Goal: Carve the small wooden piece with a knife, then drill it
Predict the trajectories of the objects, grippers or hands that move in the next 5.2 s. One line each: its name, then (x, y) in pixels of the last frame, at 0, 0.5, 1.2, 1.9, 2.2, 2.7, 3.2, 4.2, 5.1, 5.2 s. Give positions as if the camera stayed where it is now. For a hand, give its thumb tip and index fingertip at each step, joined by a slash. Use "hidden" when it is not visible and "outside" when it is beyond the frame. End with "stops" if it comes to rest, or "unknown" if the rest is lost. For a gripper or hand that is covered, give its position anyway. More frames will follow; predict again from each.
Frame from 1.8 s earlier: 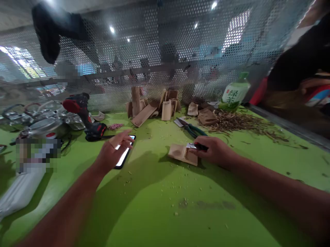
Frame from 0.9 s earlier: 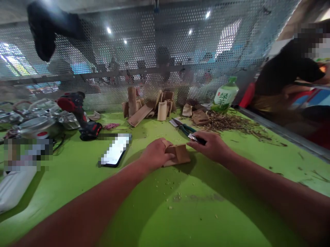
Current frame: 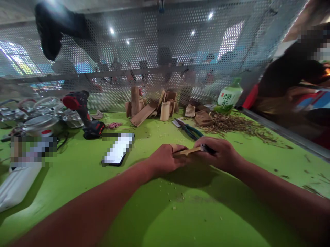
small curved bamboo piece: (187, 153) (190, 154) (171, 140) (172, 137) (172, 138) (172, 138) (176, 142) (177, 148) (180, 151) (180, 152)
red and black utility knife: (207, 148) (210, 149) (203, 140) (213, 144) (214, 144) (222, 138) (212, 141) (203, 138) (194, 142) (194, 142)
left hand: (190, 163)/(190, 152) (199, 164)/(196, 155) (171, 131)/(177, 134) (178, 137)/(174, 134) (178, 137)/(175, 134) (178, 141)/(174, 136) (175, 149)/(176, 139) (172, 149)/(173, 145) (178, 148)/(176, 148) (179, 148)/(177, 149)
right hand: (195, 151)/(196, 151) (196, 153)/(194, 149) (193, 143)/(196, 141) (199, 138)/(202, 139) (198, 137)/(202, 138) (208, 129)/(214, 128) (195, 139)/(198, 138) (192, 140)/(196, 137) (189, 143)/(193, 144) (189, 143)/(193, 144)

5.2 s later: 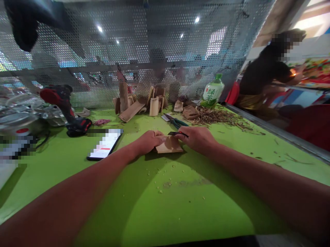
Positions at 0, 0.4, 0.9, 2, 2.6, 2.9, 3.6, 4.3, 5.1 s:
red and black utility knife: (181, 134) (182, 136) (181, 139) (182, 141) (183, 134) (182, 135) (181, 137) (182, 136) (183, 134)
right hand: (177, 135)/(181, 137) (177, 137)/(181, 138) (175, 138)/(182, 142) (175, 142)/(178, 144) (177, 136)/(183, 138) (177, 136)/(182, 138) (175, 137)/(181, 140) (177, 137)/(183, 139) (178, 136)/(182, 138)

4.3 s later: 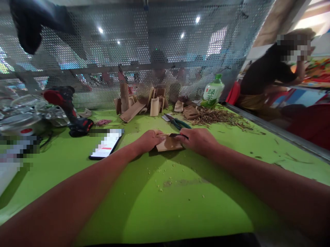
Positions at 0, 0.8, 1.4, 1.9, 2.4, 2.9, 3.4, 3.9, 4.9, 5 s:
red and black utility knife: (182, 136) (183, 134) (182, 134) (182, 136) (181, 138) (182, 138) (181, 139) (182, 142) (184, 143) (185, 139)
right hand: (177, 137)/(183, 139) (178, 135)/(183, 138) (177, 135)/(183, 137) (177, 136)/(182, 138) (175, 138)/(179, 141) (177, 138)/(181, 140) (175, 139)/(181, 142) (175, 143)/(178, 144) (177, 143)/(185, 147) (178, 139)/(184, 143)

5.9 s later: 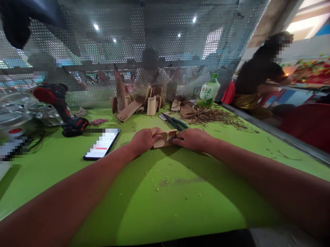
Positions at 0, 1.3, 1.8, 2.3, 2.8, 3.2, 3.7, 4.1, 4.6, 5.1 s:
small curved bamboo piece: (165, 139) (165, 138) (165, 137) (157, 132) (164, 138) stops
red and black utility knife: (179, 139) (178, 140) (178, 139) (179, 145) (178, 139) (177, 140) (178, 141) (179, 141) (183, 144) (176, 138)
left hand: (161, 136)/(160, 136) (161, 136)/(160, 136) (162, 136)/(161, 135) (154, 131)/(154, 131) (160, 135)/(159, 136) (160, 135)/(159, 136) (161, 137)/(161, 139) (162, 138)/(162, 139) (157, 134)/(157, 136) (162, 137)/(160, 138)
right hand: (171, 141)/(176, 143) (171, 140)/(177, 144) (172, 141)/(177, 143) (171, 146)/(182, 148) (172, 139)/(179, 142) (171, 140)/(177, 142) (171, 142)/(176, 145) (171, 142)/(178, 145) (176, 143)/(184, 148) (170, 138)/(175, 142)

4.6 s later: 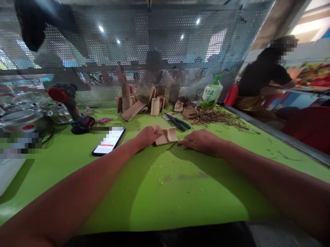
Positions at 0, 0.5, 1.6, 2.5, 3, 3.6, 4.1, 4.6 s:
red and black utility knife: (186, 143) (179, 137) (178, 138) (182, 140) (182, 138) (179, 139) (182, 140) (184, 139)
left hand: (161, 133)/(160, 135) (165, 135)/(163, 137) (166, 136)/(164, 137) (168, 138)/(166, 139) (167, 136)/(165, 138) (167, 136)/(164, 138) (167, 138)/(165, 139) (165, 135)/(162, 138)
right hand: (179, 141)/(186, 147) (173, 137)/(177, 141) (173, 138)/(180, 142) (176, 141)/(184, 146) (177, 137)/(184, 143) (174, 138)/(182, 145) (176, 143)/(184, 147) (179, 138)/(184, 140)

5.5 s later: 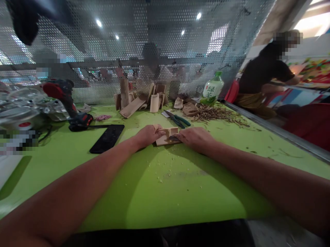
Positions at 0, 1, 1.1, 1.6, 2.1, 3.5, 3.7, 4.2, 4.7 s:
small curved bamboo piece: (167, 137) (169, 140) (169, 140) (171, 142) (155, 130) (171, 142) (155, 128) (169, 137) (170, 139)
red and black utility knife: (180, 137) (182, 139) (182, 139) (184, 141) (197, 145) (182, 141) (192, 153) (184, 135) (182, 137)
left hand: (165, 133)/(162, 135) (167, 136)/(162, 140) (168, 136)/(162, 140) (169, 140)/(165, 142) (157, 127)/(154, 133) (169, 139)/(163, 142) (155, 126)/(153, 130) (165, 133)/(161, 137) (167, 135)/(163, 138)
right hand: (175, 135)/(182, 140) (176, 137)/(182, 143) (177, 137)/(183, 143) (179, 139)/(187, 145) (189, 137)/(195, 144) (176, 139)/(185, 145) (183, 144)/(192, 150) (179, 130)/(188, 138) (176, 134)/(184, 139)

